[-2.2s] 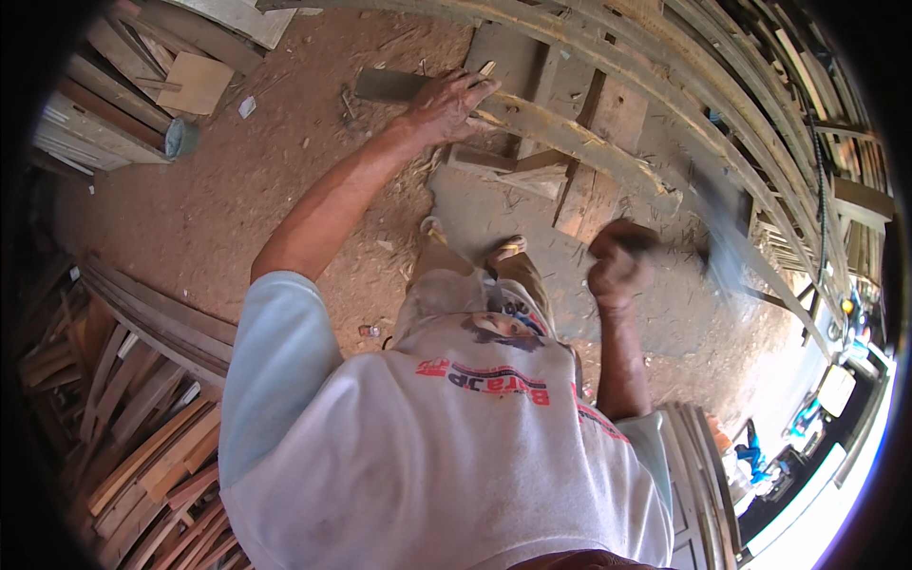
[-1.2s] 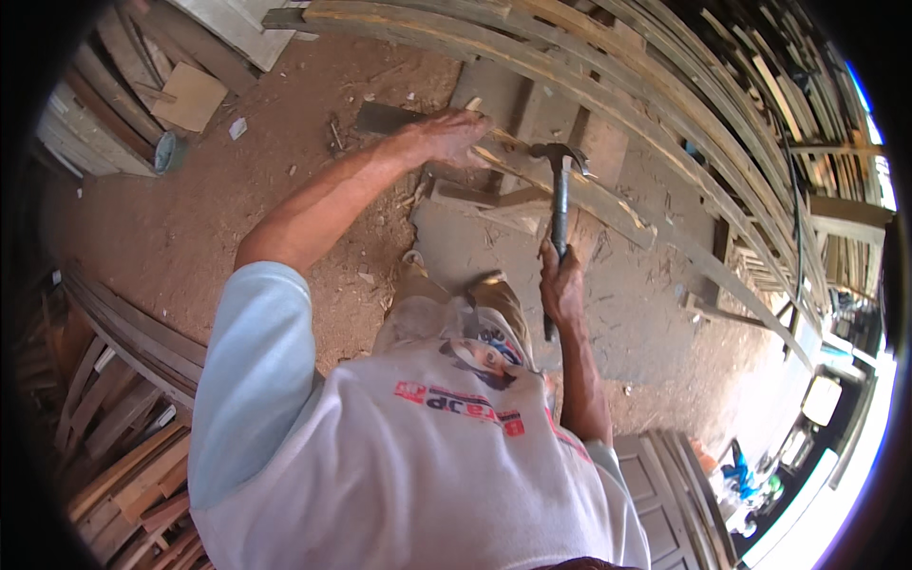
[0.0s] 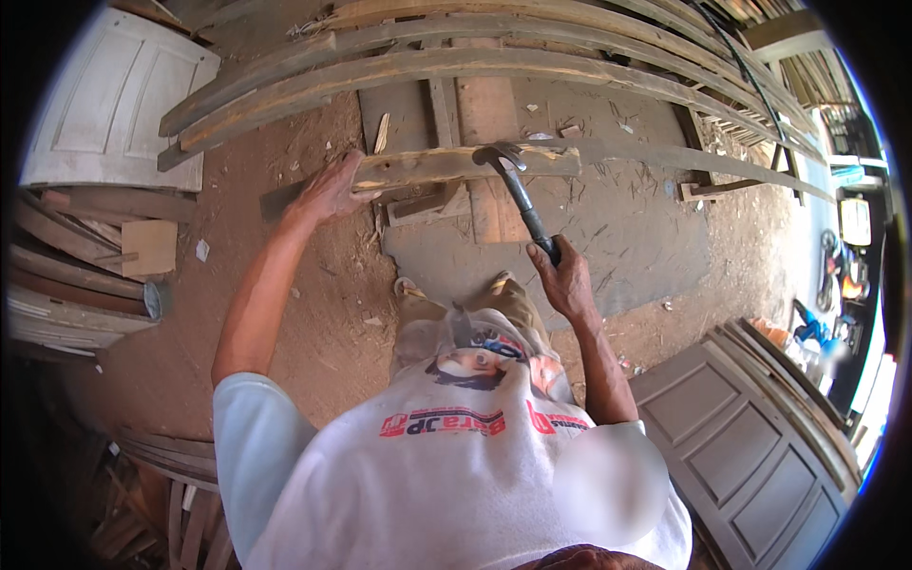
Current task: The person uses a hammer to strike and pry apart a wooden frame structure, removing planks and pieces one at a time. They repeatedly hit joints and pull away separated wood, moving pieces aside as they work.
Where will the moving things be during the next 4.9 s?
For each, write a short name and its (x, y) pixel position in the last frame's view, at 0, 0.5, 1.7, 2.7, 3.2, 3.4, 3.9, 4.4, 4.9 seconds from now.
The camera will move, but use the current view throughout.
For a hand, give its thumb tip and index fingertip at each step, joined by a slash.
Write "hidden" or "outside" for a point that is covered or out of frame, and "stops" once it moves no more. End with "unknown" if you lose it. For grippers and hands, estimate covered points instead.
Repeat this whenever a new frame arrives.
claw hammer: (524, 204) (561, 201) (594, 36) (584, 51) stops
ribbed steel crowbar: (751, 78) (751, 78) (751, 78) (751, 78) (717, 35) (720, 43) (696, 22) (688, 16) (713, 54)
short wooden block: (463, 162) (485, 165) (501, 142) (513, 151) (506, 152) (520, 156) (535, 118) stops
long grey wooden plank: (606, 150) (606, 150) (643, 169) (647, 176) (614, 171) (623, 178) (632, 164) (618, 165) (705, 137)
left hand: (374, 197)/(362, 161) (483, 205)/(475, 133) (474, 201)/(486, 160) (482, 179)/(469, 150) (502, 192)/(475, 175) (516, 196)/(488, 181) (556, 152)/(520, 174) (569, 154)/(534, 176) (689, 104)/(695, 77)
right hand: (530, 249)/(549, 255) (576, 243)/(582, 248) (613, 87)/(613, 71) (675, 110)/(667, 95) (722, 54)/(728, 49) (721, 54)/(726, 50) (715, 56)/(716, 48) (708, 50)/(709, 49) (736, 91)/(733, 96)

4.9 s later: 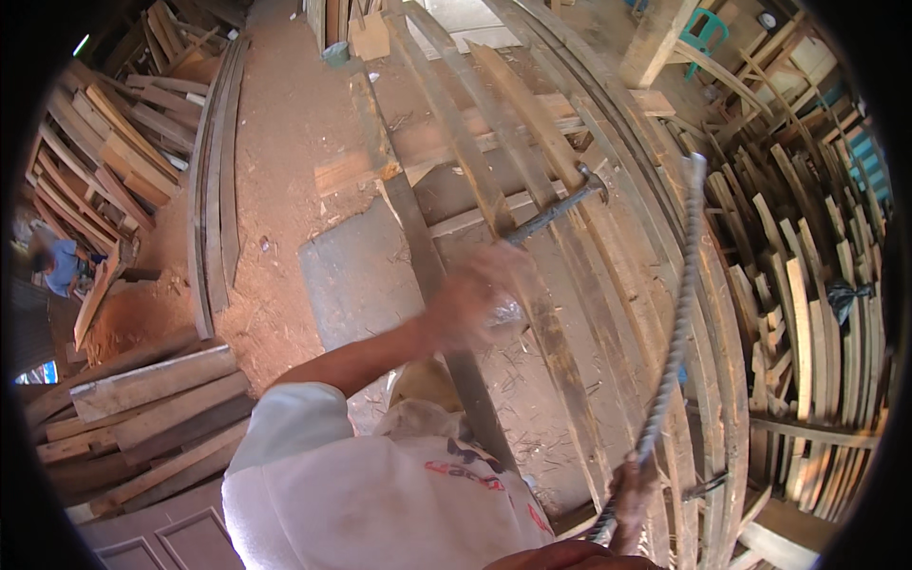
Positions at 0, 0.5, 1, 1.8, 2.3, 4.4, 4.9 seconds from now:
ribbed steel crowbar: (667, 385) (519, 355) (496, 367) (610, 394) (567, 300) hidden (484, 76)
long grey wooden plank: (439, 299) (439, 299) (439, 299) (470, 316) (464, 307) (470, 270) (454, 262)
left hand: (512, 317)/(533, 280) (547, 362)/(558, 359) (523, 361)/(542, 338) (446, 233)/(463, 246) (452, 251)/(463, 263) (480, 277)/(482, 279) (468, 267)/(476, 269)
right hand: (632, 452)/(628, 457) (534, 499)/(566, 474) (638, 539)/(651, 478) unknown

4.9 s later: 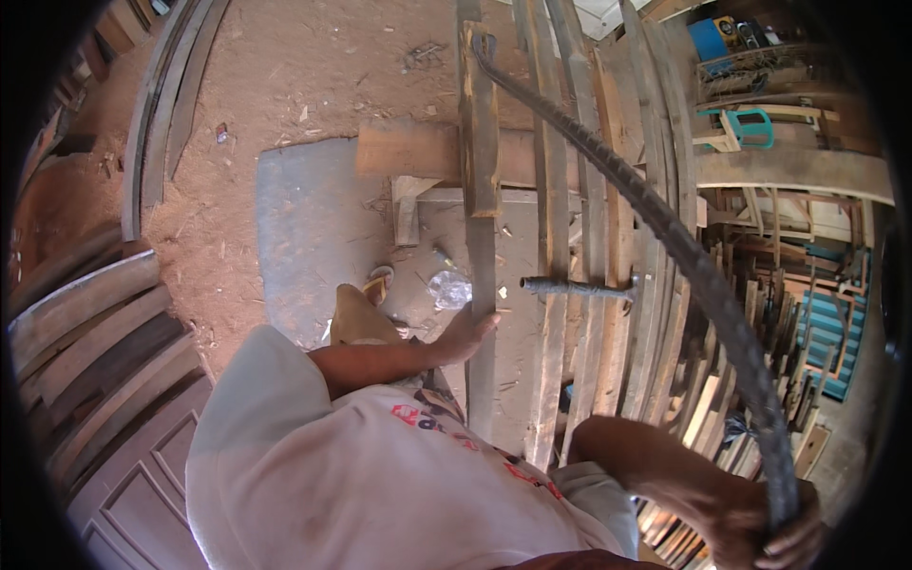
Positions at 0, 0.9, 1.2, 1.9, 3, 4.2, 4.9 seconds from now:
ribbed steel crowbar: (670, 235) (582, 315) (569, 314) (519, 319) (455, 308) (500, 246) (509, 231)
left hand: (496, 318)/(495, 312) (468, 305)/(464, 279) (496, 203)/(496, 168) (482, 224)/(490, 206) (481, 204)/(482, 195) (480, 219)/(479, 193) (484, 198)/(483, 195)

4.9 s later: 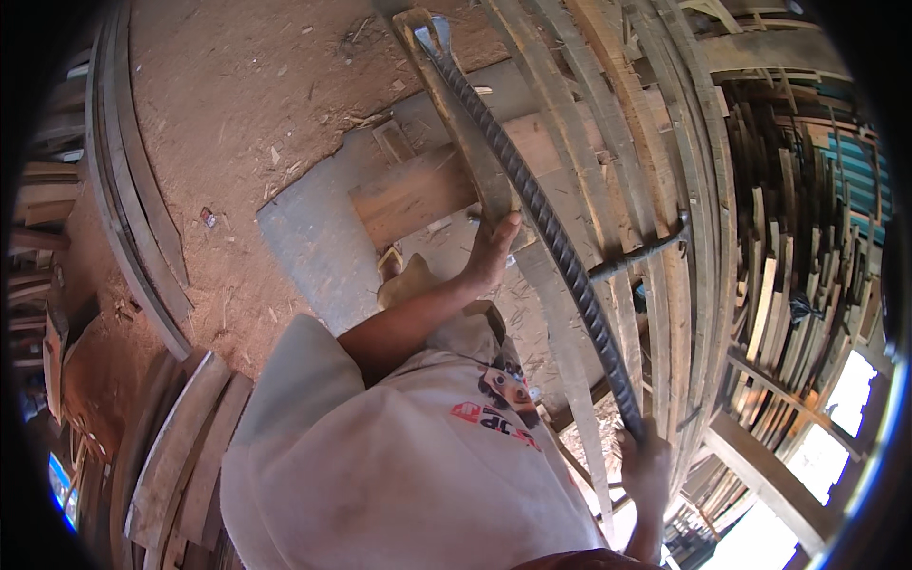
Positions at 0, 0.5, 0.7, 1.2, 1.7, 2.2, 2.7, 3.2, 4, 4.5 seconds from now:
ribbed steel crowbar: (549, 228) (546, 220) (539, 217) (532, 231) (490, 226) (451, 255) (437, 245) (437, 295) stops
short wooden block: (463, 128) (474, 130) (461, 134) (463, 148) (446, 129) (459, 162) (456, 164) (460, 156) (427, 134) (428, 142)
long grey wooden plank: (556, 313) (556, 313) (556, 313) (556, 313) (542, 288) (540, 295) (545, 301) (548, 308) stops
left hand: (515, 216)/(506, 194) (436, 112)/(423, 123) (414, 8)/(387, 22) (413, 3)/(414, 12) (405, 3)/(401, 14) (427, 25)/(415, 24) (413, 23)/(402, 52) (573, 115)/(522, 129) (413, 63)/(375, 46) (417, 86)/(396, 67)
right hand: (614, 428)/(630, 431) (612, 413)/(631, 421) (610, 413)/(631, 420) (597, 421)/(612, 422) (539, 418)/(553, 423) (492, 399)/(503, 401) (489, 406)/(492, 407) (491, 410)/(498, 409) (493, 404)/(501, 407) (499, 404)/(499, 405)

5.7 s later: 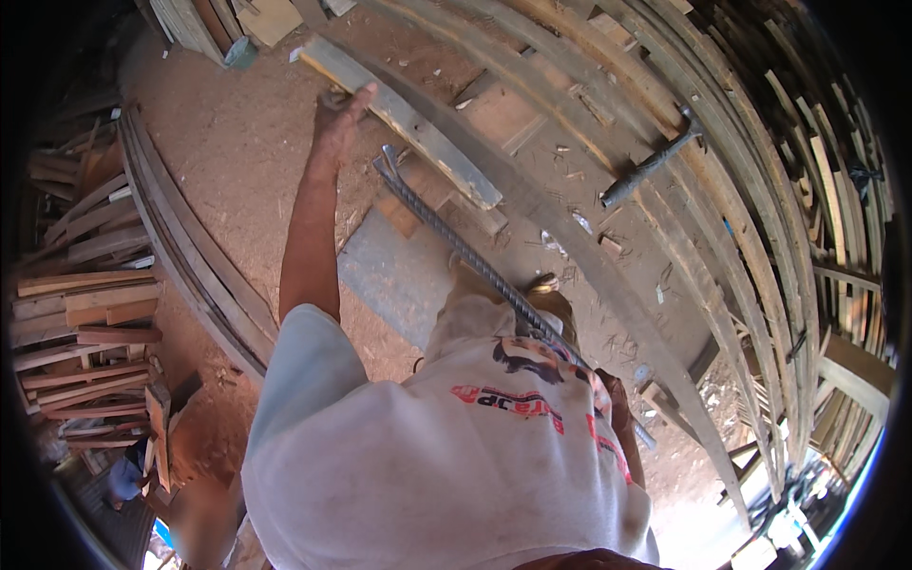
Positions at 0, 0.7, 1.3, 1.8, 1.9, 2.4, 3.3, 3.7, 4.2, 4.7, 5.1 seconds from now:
ribbed steel crowbar: (499, 282) (494, 284) (496, 282) (495, 280) (492, 276) (508, 306) (487, 260) (489, 263) (486, 261) (460, 248) (486, 241)
short wooden block: (403, 120) (418, 142) (425, 144) (429, 155) (428, 154) (432, 169) (272, 107) (312, 158) (318, 142) (283, 125) (314, 129)
left hand: (372, 87)/(364, 80) (380, 99)/(376, 94) (369, 105)/(382, 105) (395, 122)/(388, 122) (395, 121)/(387, 122) (449, 200)/(478, 169) (252, 61)/(223, 73) (305, 97)/(273, 110) (306, 102)/(291, 108) (191, 84)/(217, 72) (221, 72)/(259, 73)
right hand: (595, 380)/(595, 384) (586, 383)/(584, 387) (584, 389)/(587, 393) (578, 389)/(585, 391) (577, 388)/(584, 391) (573, 381)/(583, 384) (588, 366)/(586, 370) (593, 365)/(604, 369) (584, 354)/(596, 354) (574, 351)/(585, 350) (615, 380)/(642, 385)

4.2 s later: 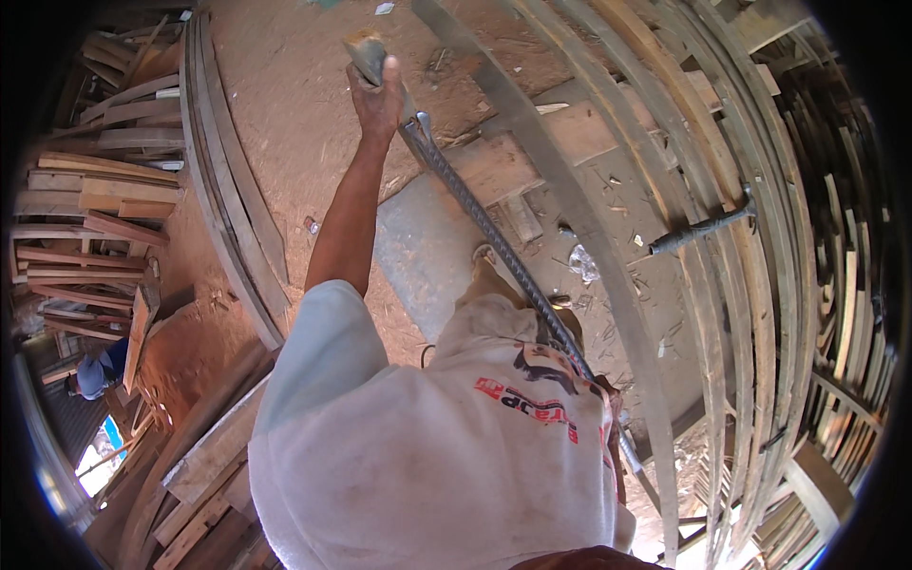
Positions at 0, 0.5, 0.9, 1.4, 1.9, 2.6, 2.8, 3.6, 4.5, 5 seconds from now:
ribbed steel crowbar: (516, 266) (497, 248) (526, 249) (541, 285) (489, 281) (483, 286) (490, 288) (531, 359) (550, 414) (536, 260)
short wooden block: (395, 103) (365, 74) (396, 88) (435, 102) (430, 175) (450, 161) (475, 147) (446, 193) (500, 209) (368, 268)
left hand: (395, 59)/(375, 60) (283, 4)/(311, 1) (317, 2)/(354, 16) (411, 19)/(373, 27) (376, 83)/(369, 95) (389, 73)/(374, 84) (413, 49)/(392, 58) (339, 141)/(339, 113) (477, 125)/(479, 104) (307, 224)/(321, 196)
right hand: (582, 384)/(592, 387) (577, 378)/(586, 381) (608, 417)/(629, 429) (601, 445)/(621, 457) (568, 420)/(581, 426) (546, 401)/(552, 397) (543, 407)/(552, 406) (546, 457)/(548, 457) (554, 387)/(550, 395) (558, 263)/(556, 260)

